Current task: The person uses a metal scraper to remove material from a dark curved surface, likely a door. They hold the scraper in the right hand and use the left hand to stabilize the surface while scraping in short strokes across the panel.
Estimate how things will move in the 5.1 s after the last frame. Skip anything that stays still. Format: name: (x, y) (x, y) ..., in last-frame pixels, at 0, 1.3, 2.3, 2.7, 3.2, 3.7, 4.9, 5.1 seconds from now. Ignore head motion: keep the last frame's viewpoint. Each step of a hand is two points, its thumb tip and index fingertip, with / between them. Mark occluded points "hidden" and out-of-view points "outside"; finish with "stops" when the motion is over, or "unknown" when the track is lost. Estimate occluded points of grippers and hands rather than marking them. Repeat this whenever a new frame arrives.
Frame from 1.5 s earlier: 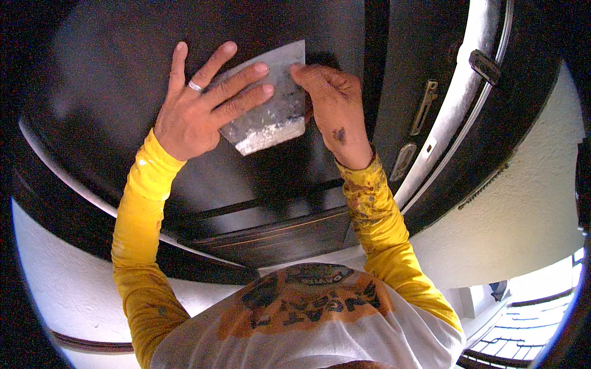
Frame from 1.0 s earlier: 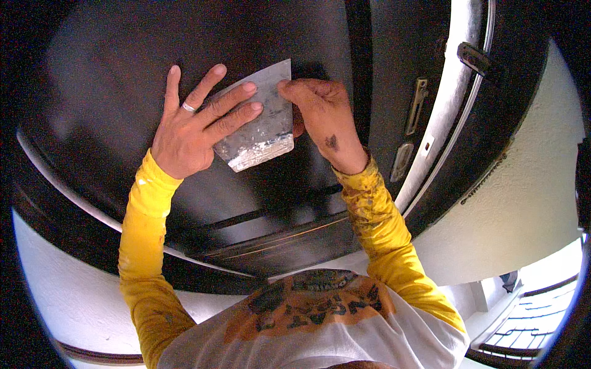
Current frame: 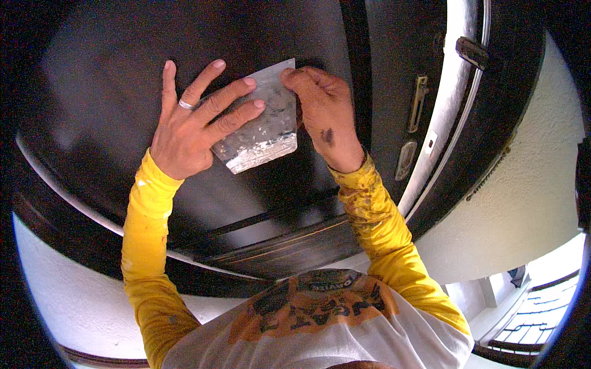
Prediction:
metal scraper: (257, 118) (243, 127) (247, 126) (248, 127) (251, 120) (387, 82) (394, 35) (381, 29)
left hand: (218, 122)/(257, 103) (208, 139)/(239, 114) (208, 139)/(236, 111) (209, 139)/(236, 112) (228, 138)/(218, 100) (308, 94)/(303, 38) (323, 111)/(320, 74) unknown
right hand: (285, 73)/(278, 88) (266, 85)/(265, 103) (268, 80)/(266, 99) (268, 79)/(265, 99) (283, 176)/(263, 114) (384, 103)/(392, 93) (417, 42)/(420, 29) (397, 39)/(402, 27)

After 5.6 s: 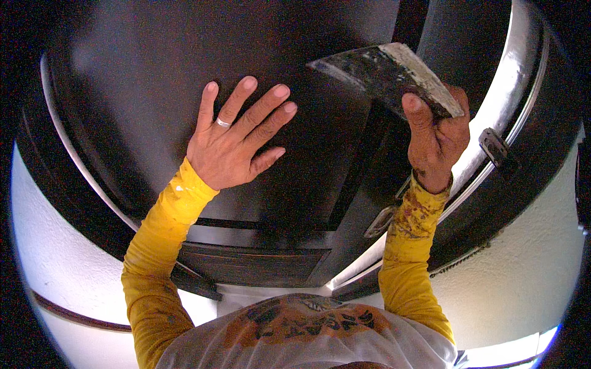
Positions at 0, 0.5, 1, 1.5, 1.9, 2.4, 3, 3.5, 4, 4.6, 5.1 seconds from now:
metal scraper: (390, 78) (394, 74) (388, 70) (393, 67) (383, 72) (385, 77) (390, 81) (402, 79) (416, 57) (367, 21) (385, 24)
right hand: (404, 93)/(411, 86) (409, 95)/(418, 89) (403, 86)/(411, 81) (403, 89)/(413, 81) (394, 91)/(403, 80) (398, 94)/(408, 84) (406, 96)/(414, 87) (410, 98)/(419, 88) (430, 66)/(437, 57) (388, 36)/(403, 32) (403, 35)/(412, 34)

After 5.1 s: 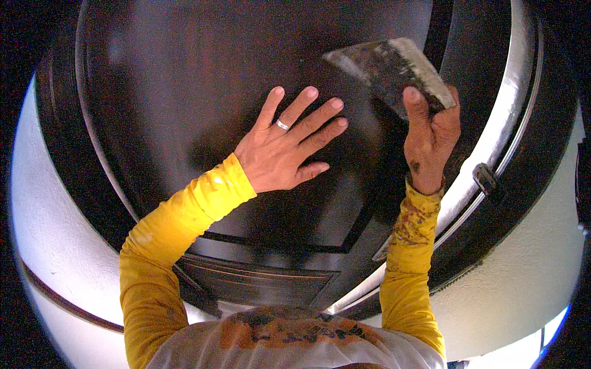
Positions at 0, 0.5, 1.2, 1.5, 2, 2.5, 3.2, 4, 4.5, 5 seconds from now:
metal scraper: (392, 75) (389, 74) (392, 44) (381, 44) (390, 39) (361, 25) (348, 22) (344, 13) (331, 36) (315, 44)
right hand: (406, 87)/(415, 83) (409, 87)/(418, 83) (414, 49)/(419, 40) (403, 50)/(410, 38) (412, 45)/(416, 34) (385, 32)/(393, 23) (374, 23)/(385, 12) (368, 16)/(380, 3) (357, 40)/(369, 24) (332, 59)/(344, 45)

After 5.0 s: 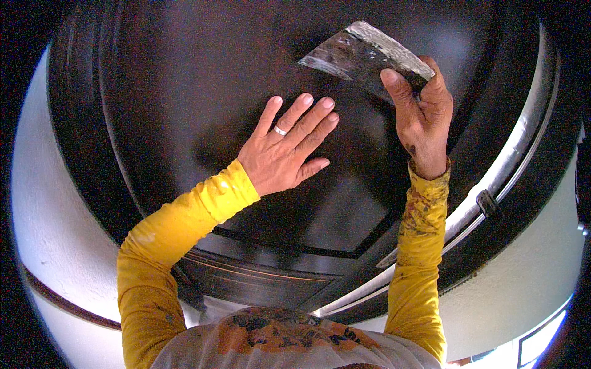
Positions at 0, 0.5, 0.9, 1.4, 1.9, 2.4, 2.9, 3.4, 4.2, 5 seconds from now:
metal scraper: (366, 60) (391, 79) (385, 79) (385, 80) (379, 80) (407, 26) (408, 26) (427, 12) (418, 6) outside
right hand: (380, 76)/(389, 66) (410, 86)/(415, 80) (403, 88)/(412, 80) (404, 88)/(411, 83) (401, 89)/(407, 82) (432, 33)/(434, 23) (431, 35)/(435, 25) (445, 20)/(446, 12) (440, 13)/(444, 7) outside

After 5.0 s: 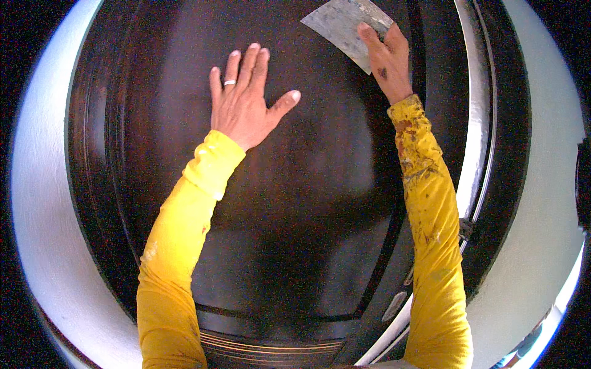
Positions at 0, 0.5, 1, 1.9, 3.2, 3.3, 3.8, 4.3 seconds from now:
metal scraper: (349, 30) (321, 50) (310, 67) (292, 58) (287, 52) (268, 96) (236, 178) (307, 171)
left hand: (297, 98)/(265, 51) (281, 152)/(251, 109) (281, 253)/(260, 225) (281, 265)/(261, 236) (280, 272)/(259, 245) (281, 278)/(261, 252) (280, 292)/(260, 270) (261, 289)/(247, 268)
right hand: (360, 27)/(360, 22) (327, 43)/(329, 36) (321, 66)/(330, 61) (304, 56)/(313, 48) (300, 46)/(305, 40) (281, 98)/(290, 86) (259, 172)/(268, 154) (330, 187)/(337, 173)

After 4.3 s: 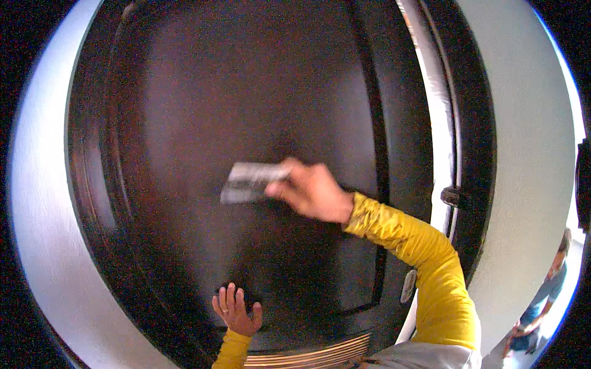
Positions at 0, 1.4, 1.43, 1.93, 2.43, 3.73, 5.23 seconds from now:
metal scraper: (253, 182) (371, 114) (365, 114) (355, 122) (344, 91) (341, 54) (296, 18)
left hand: (257, 301)/(239, 285) (328, 153)/(334, 113) (328, 150)/(339, 114) (315, 116)/(346, 111) (301, 103)/(322, 64) (331, 81)/(323, 75) (282, 12)/(265, 2)
right hand: (276, 190)/(282, 176) (374, 119)/(366, 117) (370, 119)/(363, 114) (379, 137)/(407, 108) (367, 102)/(367, 88) (348, 82)/(346, 58) (323, 14)/(326, 11)

